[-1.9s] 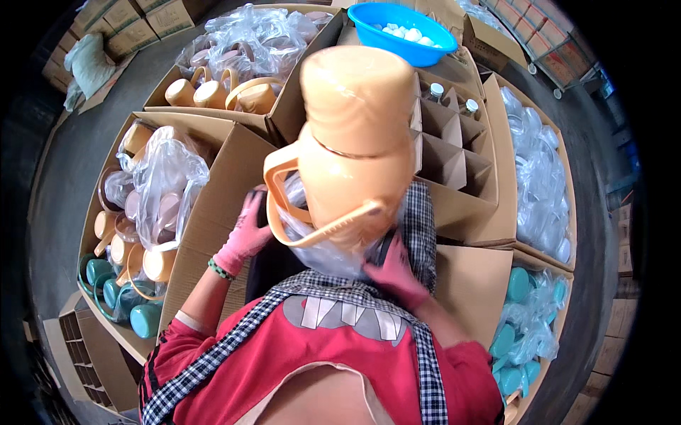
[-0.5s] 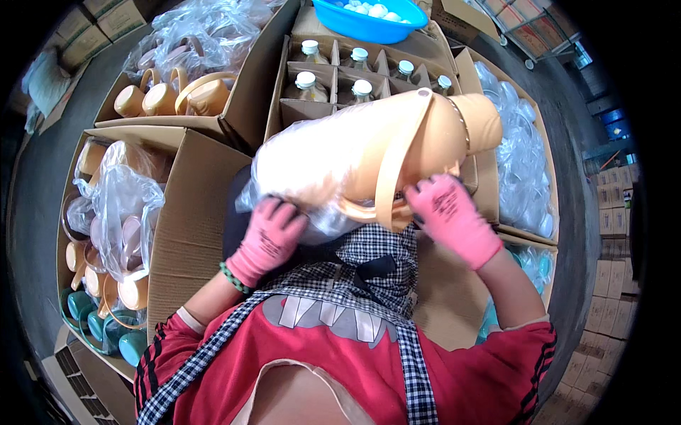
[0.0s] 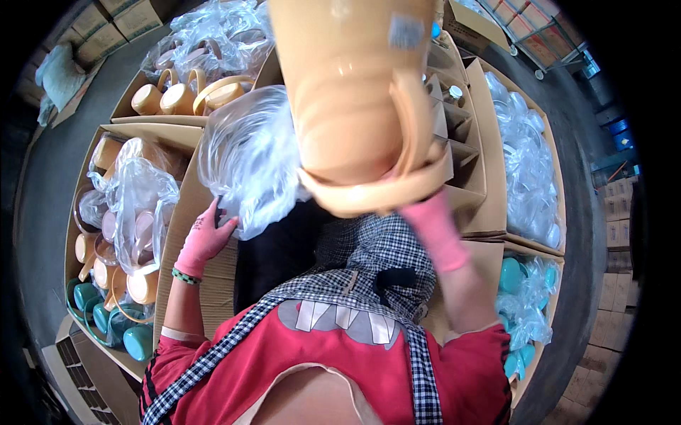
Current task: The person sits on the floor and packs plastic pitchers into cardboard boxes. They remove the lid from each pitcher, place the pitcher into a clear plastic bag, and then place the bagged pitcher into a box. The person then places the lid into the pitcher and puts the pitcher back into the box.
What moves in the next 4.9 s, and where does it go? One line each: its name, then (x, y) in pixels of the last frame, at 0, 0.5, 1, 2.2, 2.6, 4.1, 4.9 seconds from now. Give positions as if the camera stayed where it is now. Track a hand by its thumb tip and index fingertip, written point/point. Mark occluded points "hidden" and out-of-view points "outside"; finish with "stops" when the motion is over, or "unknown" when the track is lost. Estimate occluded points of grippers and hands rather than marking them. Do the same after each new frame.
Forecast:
peach pitcher body: (360, 101) (337, 192) (333, 193) (323, 190) (338, 192) stops
peach round base cap: (311, 146) (338, 125) (335, 131) (325, 127) (344, 127) (280, 82) (293, 89)
clear plastic bag: (250, 159) (228, 190) (223, 198) (217, 191) stops
left hand: (235, 216)/(228, 201) (212, 262)/(220, 264) (222, 216)/(233, 223) (296, 105)/(311, 106) (333, 129)/(337, 114) (273, 105)/(271, 93) (272, 110)/(276, 103)
right hand: (384, 190)/(395, 169) (332, 260)/(343, 244) (331, 262)/(336, 251) (357, 132)/(365, 125) (387, 120)/(391, 127) (411, 97)/(409, 105) (364, 100)/(375, 84)

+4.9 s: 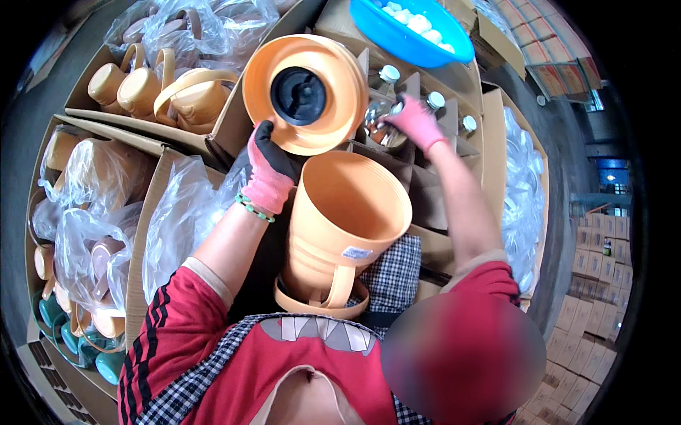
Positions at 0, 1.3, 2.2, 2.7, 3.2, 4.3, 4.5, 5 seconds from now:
peach pitcher body: (343, 234) (343, 234) (343, 234) (335, 241) (338, 241) (326, 239) (342, 250) (326, 239)
peach round base cap: (303, 96) (233, 166) (338, 119) (359, 169) (363, 167) (341, 168) (371, 179) (339, 170)
silvery glass liner: (383, 123) (364, 163) (365, 211) hidden hidden hidden hidden hidden
left hand: (270, 121)/(277, 109) (251, 138)/(297, 127) (270, 110)/(255, 64) (334, 198)/(326, 141) (327, 153)/(329, 148) (294, 137)/(308, 140) (356, 181)/(344, 155) (305, 138)/(317, 137)
right hand: (382, 119)/(398, 101) (386, 177)/(405, 127) (460, 132)/(399, 127) (417, 164)/(391, 147) (443, 151)/(413, 144) (397, 179)/(381, 158) (448, 159)/(426, 149) (392, 171)/(367, 175)

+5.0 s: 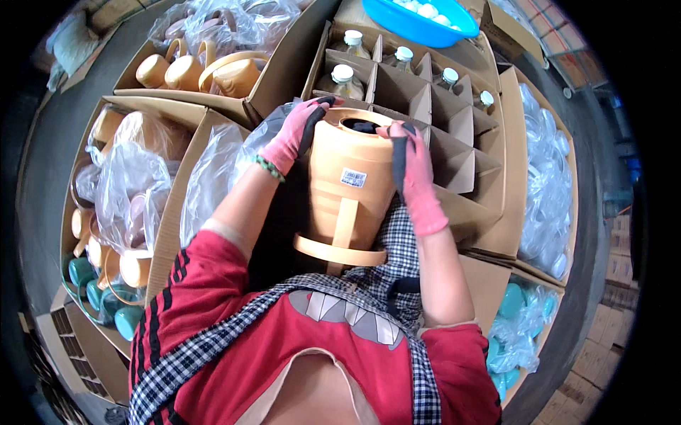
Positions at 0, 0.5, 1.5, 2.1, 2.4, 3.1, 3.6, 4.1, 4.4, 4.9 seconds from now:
peach pitcher body: (349, 193) (354, 206) (335, 212) (350, 205) (350, 207) (338, 238) (338, 238) (370, 197) (376, 203) (499, 297)
peach round base cap: (359, 130) (375, 146) (378, 165) (377, 144) (370, 143) (370, 141) (369, 141) (369, 136) (371, 135) (417, 74)
clear plastic bag: (221, 170) (221, 170) (221, 170) (230, 178) (219, 163) (340, 125) (361, 80) (359, 152) (362, 139) (422, 105)
left hand: (327, 102)/(339, 105) (342, 102)/(366, 112) (350, 131)/(370, 124) (271, 149)/(246, 115) (151, 151)/(161, 146) (294, 123)/(289, 87) (321, 118)/(335, 115) (295, 228)/(308, 223) (338, 221)/(359, 218) (385, 125)/(409, 102)
right hand: (402, 122)/(383, 131) (420, 148)/(410, 137) (434, 180)/(419, 171) (396, 147)/(405, 151) (392, 153)/(398, 144) (396, 285)/(389, 259) (416, 143)/(410, 139) (384, 247)/(380, 229) (354, 276)/(366, 251) (441, 244)/(486, 206)

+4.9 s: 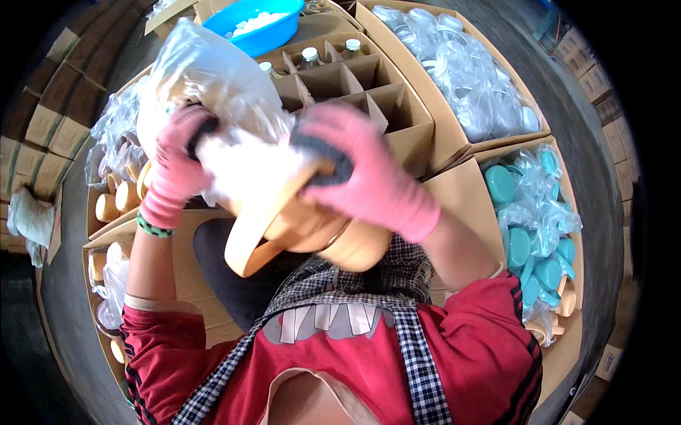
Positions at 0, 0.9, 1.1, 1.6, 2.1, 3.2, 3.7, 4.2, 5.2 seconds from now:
peach pitcher body: (271, 186) (298, 260) (277, 252) (280, 252) (282, 183) (500, 87) (506, 102) (500, 85) (467, 114)
clear plastic bag: (218, 117) (226, 229) (213, 233) (212, 222) (210, 190) (466, 92) (473, 92) (476, 87) (459, 99)
grey pitcher body: hidden hidden (477, 113) (471, 118) (533, 119) (577, 218) (580, 187) stops
clear plastic bag: hidden hidden (477, 108) (472, 111) (567, 128) (574, 234) (581, 205) stops
left hand: (220, 146)/(217, 121) (253, 267)/(250, 234) (237, 273)/(233, 250) (233, 267)/(230, 236) (219, 209)/(214, 193) (467, 78)/(465, 69) (461, 99)/(467, 91) (452, 86)/(440, 52) (297, 213)/(294, 188)
right hand: (297, 187)/(294, 132) (271, 235)/(234, 170) (369, 153)/(342, 104) (474, 97)/(469, 108) (624, 203)/(626, 206) (586, 273)/(602, 264) (492, 129)/(506, 105) (524, 65)/(513, 63) (579, 265)/(609, 274)

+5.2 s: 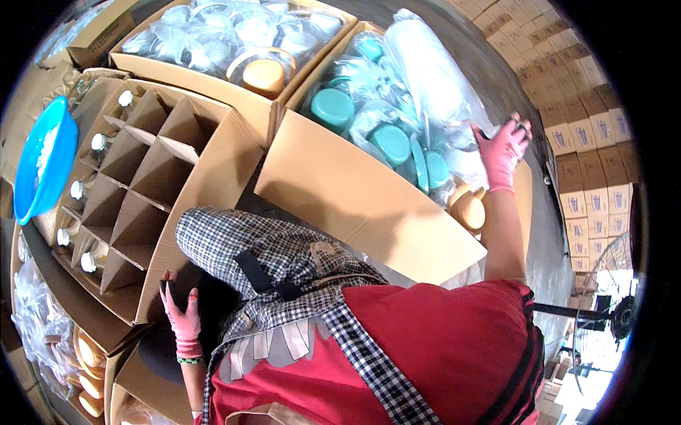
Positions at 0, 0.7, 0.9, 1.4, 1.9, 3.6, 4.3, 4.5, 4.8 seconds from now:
grey pitcher body: (428, 74) (469, 92) (477, 108) (81, 200) (129, 313) (193, 265) (219, 249) (227, 253) (227, 248)
clear plastic bag: (438, 96) (477, 104) (476, 93) (75, 234) (85, 364) (175, 321) (182, 312) stops
left hand: (193, 292)/(173, 276) (191, 302)/(171, 288) (194, 292)/(170, 273) (164, 318)/(71, 270) (108, 401)/(95, 395) (131, 308)/(139, 284) (160, 313)/(134, 306) (168, 317)/(143, 311) (172, 320)/(143, 316)
right hand: (477, 126)/(517, 115) (534, 62)/(524, 67) outside unknown

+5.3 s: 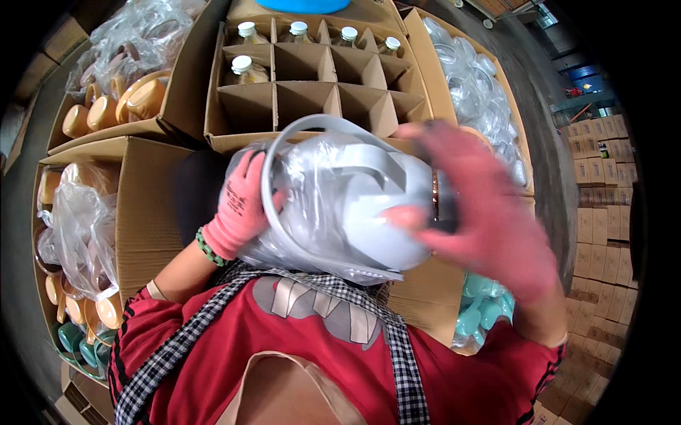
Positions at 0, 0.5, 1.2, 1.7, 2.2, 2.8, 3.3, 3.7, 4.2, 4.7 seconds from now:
grey pitcher body: (346, 204) (379, 121) (268, 172) (285, 171) (294, 174) (281, 167) (279, 167) (285, 169) stops
grey round base cap: hidden (223, 89) (267, 95) (295, 96) (304, 97) (304, 87) (303, 69) (335, 82) (316, 65) (198, 66)
clear plastic bag: (303, 202) (272, 191) (246, 226) stops
left hand: (284, 193)/(275, 154) (262, 226)/(270, 210) (198, 131)/(201, 115) (236, 80)/(253, 72) (291, 140)/(280, 91) (254, 94)/(261, 64) (290, 108)/(284, 50) (320, 153)/(279, 100) (310, 135)/(266, 76) (181, 91)/(186, 83)
right hand: (417, 202)/(428, 142) (483, 86)/(485, 51) (287, 264)/(294, 235) (345, 92)/(338, 81) (364, 86)/(349, 90) (336, 73)/(332, 80) (352, 55)/(336, 51) (307, 138)/(366, 68) (337, 107)/(322, 92) (309, 48)/(317, 54)

